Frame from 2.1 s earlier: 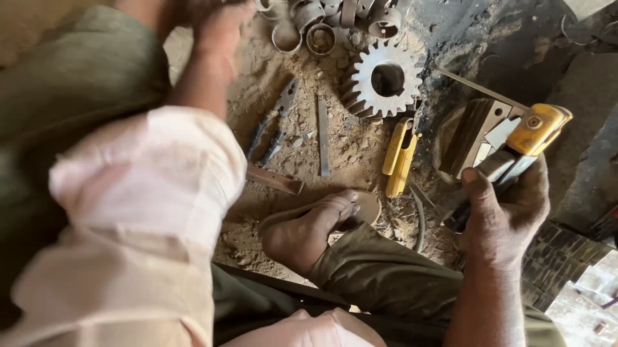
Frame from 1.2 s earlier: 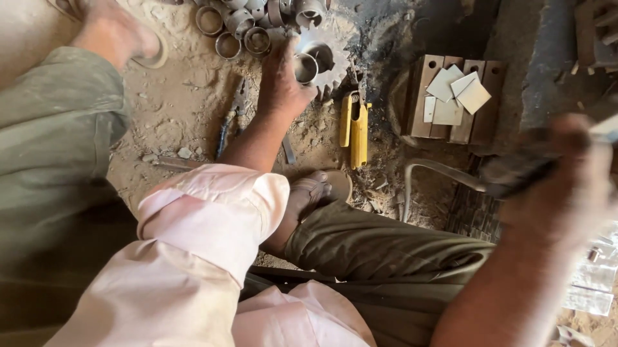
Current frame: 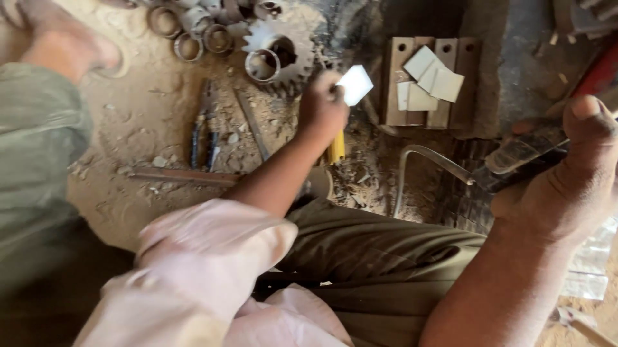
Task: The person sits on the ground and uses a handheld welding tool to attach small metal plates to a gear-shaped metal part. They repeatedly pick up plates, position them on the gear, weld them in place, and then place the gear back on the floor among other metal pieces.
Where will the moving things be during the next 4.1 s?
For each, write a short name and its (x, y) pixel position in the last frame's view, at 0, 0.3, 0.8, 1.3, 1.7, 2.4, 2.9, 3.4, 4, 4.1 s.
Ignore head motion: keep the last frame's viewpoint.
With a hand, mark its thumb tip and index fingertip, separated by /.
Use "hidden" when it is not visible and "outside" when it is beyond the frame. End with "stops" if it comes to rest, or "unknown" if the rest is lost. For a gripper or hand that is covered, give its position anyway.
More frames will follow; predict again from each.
yellow welding electrode holder: (560, 145) (524, 124) (505, 110) (506, 108) (504, 105) (503, 105) (499, 105) (484, 102) (421, 99) (368, 103)
short steel pipe ring: (262, 66) (262, 66) (262, 66) (257, 74) (253, 73) (248, 75) (242, 79) stops
small square metal plate: (354, 85) (239, 64) (253, 69) (251, 66) (244, 65) (232, 69) (213, 78) stops
flat steel strip: (252, 125) (252, 125) (252, 125) (252, 125) (252, 125) (252, 125) (252, 125) (241, 128) (173, 52) (203, 40)
left hand: (341, 86)/(340, 80) (230, 67)/(228, 58) (244, 70)/(240, 58) (265, 87)/(235, 52) (265, 86)/(236, 56) (267, 89)/(239, 62) (241, 108)/(214, 79) (244, 119)/(233, 117) (165, 39)/(176, 38) (205, 27)/(211, 26)
right hand: (573, 117)/(557, 124) (514, 116)/(516, 118) (474, 113)/(496, 107) (475, 115)/(498, 105) (476, 114)/(494, 107) (471, 109)/(499, 97) (468, 110)/(499, 93) (458, 111)/(480, 102) (394, 114)/(410, 97) (344, 126)/(366, 96)

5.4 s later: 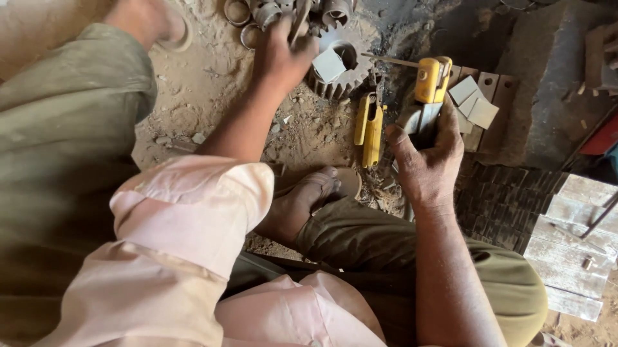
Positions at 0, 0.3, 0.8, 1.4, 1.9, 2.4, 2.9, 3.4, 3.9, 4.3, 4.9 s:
yellow welding electrode holder: (426, 111) (422, 105) (415, 109) (400, 105) (388, 106) (386, 103) (390, 101) (388, 100) (387, 100) (406, 95) (346, 137)
flat steel strip: (301, 19) (299, 45) (320, 28) (337, 16) (339, 10) (344, 10) (346, 10) (348, 9) (343, 9) (330, 11) (327, 16)
left hand: (314, 33)/(298, 23) (317, 70)/(298, 44) (319, 1)/outside (342, 17)/(339, 5) (338, 18)/(336, 12) (342, 21)/(339, 11) (337, 17)/(339, 14) (337, 20)/(337, 9) (337, 22)/(334, 13) (336, 19)/(332, 12) (335, 17)/(331, 21)
right hand: (390, 127)/(427, 95) (387, 127)/(429, 91) (382, 128)/(420, 95) (365, 124)/(418, 84) (356, 128)/(404, 81) (355, 126)/(402, 79) (361, 125)/(405, 80) (358, 121)/(406, 76) (360, 123)/(399, 76) (370, 119)/(416, 74) (343, 162)/(355, 109)

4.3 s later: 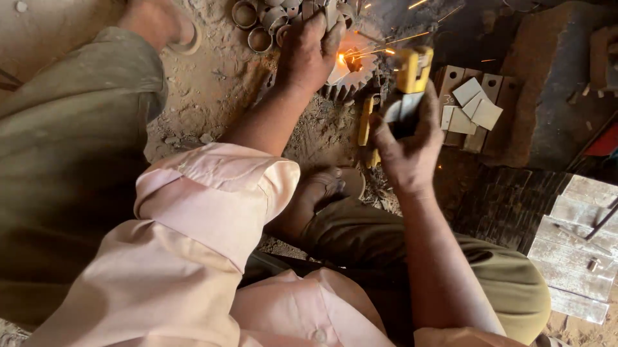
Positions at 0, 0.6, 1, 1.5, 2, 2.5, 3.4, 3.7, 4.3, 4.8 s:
yellow welding electrode holder: (408, 96) (351, 137) (341, 135) (342, 134) (339, 132) (354, 138) (350, 134) (372, 127) (394, 94) (377, 90)
flat steel strip: (331, 17) (334, 18) (335, 19) (339, 20) (335, 20) (334, 19) (335, 22) (334, 22) (313, 50) (302, 63)
left hand: (341, 25)/(338, 20) (341, 24)/(336, 28) (346, 21)/(337, 21) (349, 25)/(338, 16) (346, 24)/(334, 17) (341, 26)/(332, 18) (340, 29)/(333, 19) (345, 27)/(338, 20) (318, 48)/(314, 40) (310, 59)/(311, 51)
right hand: (374, 120)/(418, 76) (349, 162)/(359, 110) (340, 161)/(344, 110) (342, 159)/(346, 109) (341, 154)/(343, 107) (352, 165)/(357, 109) (352, 163)/(355, 107) (372, 148)/(385, 109) (366, 119)/(413, 71) (346, 115)/(394, 64)

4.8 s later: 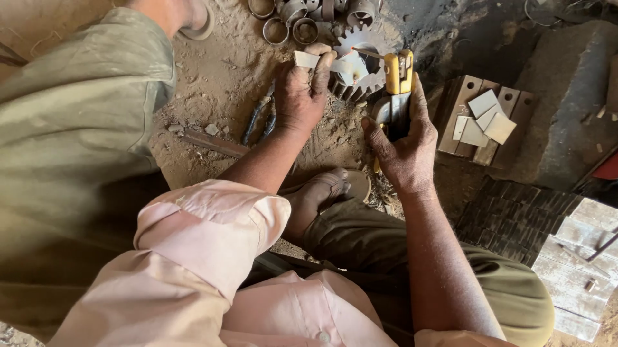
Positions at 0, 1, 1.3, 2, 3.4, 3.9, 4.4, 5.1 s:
yellow welding electrode holder: (397, 98) (417, 96) (455, 94) (479, 89) (485, 87) (495, 89) (502, 87) (488, 99)
short steel pipe ring: (347, 75) (347, 75) (347, 75) (347, 75) (347, 75) (346, 72) (314, 26) outside
small square metal plate: (351, 67) (351, 67) (351, 67) (351, 67) (351, 67) (350, 67) (317, 22) outside
flat steel strip: (320, 63) (325, 59) (317, 44) (326, 83) (287, 107) (319, 85) (289, 53) (285, 87)
left hand: (328, 59)/(330, 51) (331, 54)/(330, 48) (315, 30)/(315, 24) (332, 89)/(327, 69) (298, 117)/(294, 119) (318, 112)/(312, 120) (292, 77)/(291, 79) (309, 144)/(311, 113)
right hand: (362, 121)/(417, 73) (379, 120)/(430, 70) (408, 114)/(467, 76) (431, 106)/(488, 73) (440, 104)/(492, 74) (450, 104)/(504, 73) (459, 99)/(505, 70) (452, 110)/(490, 84)

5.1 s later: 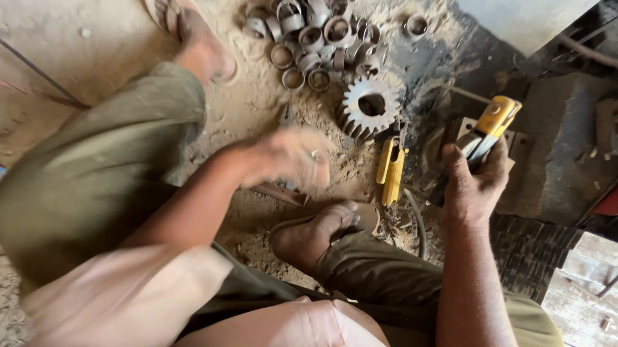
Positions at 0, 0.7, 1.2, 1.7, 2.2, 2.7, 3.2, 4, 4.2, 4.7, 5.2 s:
yellow welding electrode holder: (483, 138) (498, 150) (527, 181) (546, 182) (590, 216) (529, 182) (534, 176) (561, 184) (568, 188) (576, 183) (571, 175)
small square metal plate: (301, 2) outside stops
flat steel strip: (295, 120) (291, 147) stops
short steel pipe ring: hidden hidden hidden hidden hidden hidden (337, 31) (419, 66) (423, 78) (380, 86) (388, 72)
left hand: (320, 175)/(322, 146) (214, 4)/outside (240, 21)/(229, 4) (249, 40)/(240, 26) (251, 34)/(243, 23) (314, 40)/(310, 25) (351, 34)/(348, 28) (408, 48)/(448, 38) (413, 60)/(447, 61) (372, 65)/(398, 83) (400, 83)/(389, 62)
right hand: (450, 147)/(483, 125) (465, 158)/(491, 139) (504, 180)/(517, 170) (524, 181)/(527, 169) (564, 214)/(565, 205) (504, 185)/(510, 176) (506, 179)/(518, 172) (528, 181)/(539, 174) (535, 185)/(545, 178) (543, 183)/(556, 175) (538, 179)/(554, 168)

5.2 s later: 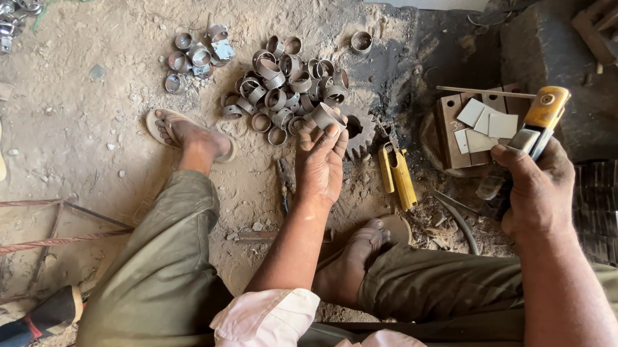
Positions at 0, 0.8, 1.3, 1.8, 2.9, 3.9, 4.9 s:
yellow welding electrode holder: (531, 135) (580, 136) outside outside (538, 141) stops
short steel pipe ring: (328, 119) (333, 139) (336, 137) (336, 137) (322, 148) stops
small square metal plate: (471, 112) (471, 112) (471, 112) (467, 110) (326, 143) stops
left hand: (334, 130)/(322, 115) (336, 152)/(331, 120) (439, 123)/(463, 96) (459, 127)/(467, 90) (329, 159)/(303, 124) stops
right hand: (499, 152)/(515, 133) (543, 150)/(560, 140) (595, 152)/(615, 137) (586, 147)/(604, 133) (510, 159)/(519, 158) stops

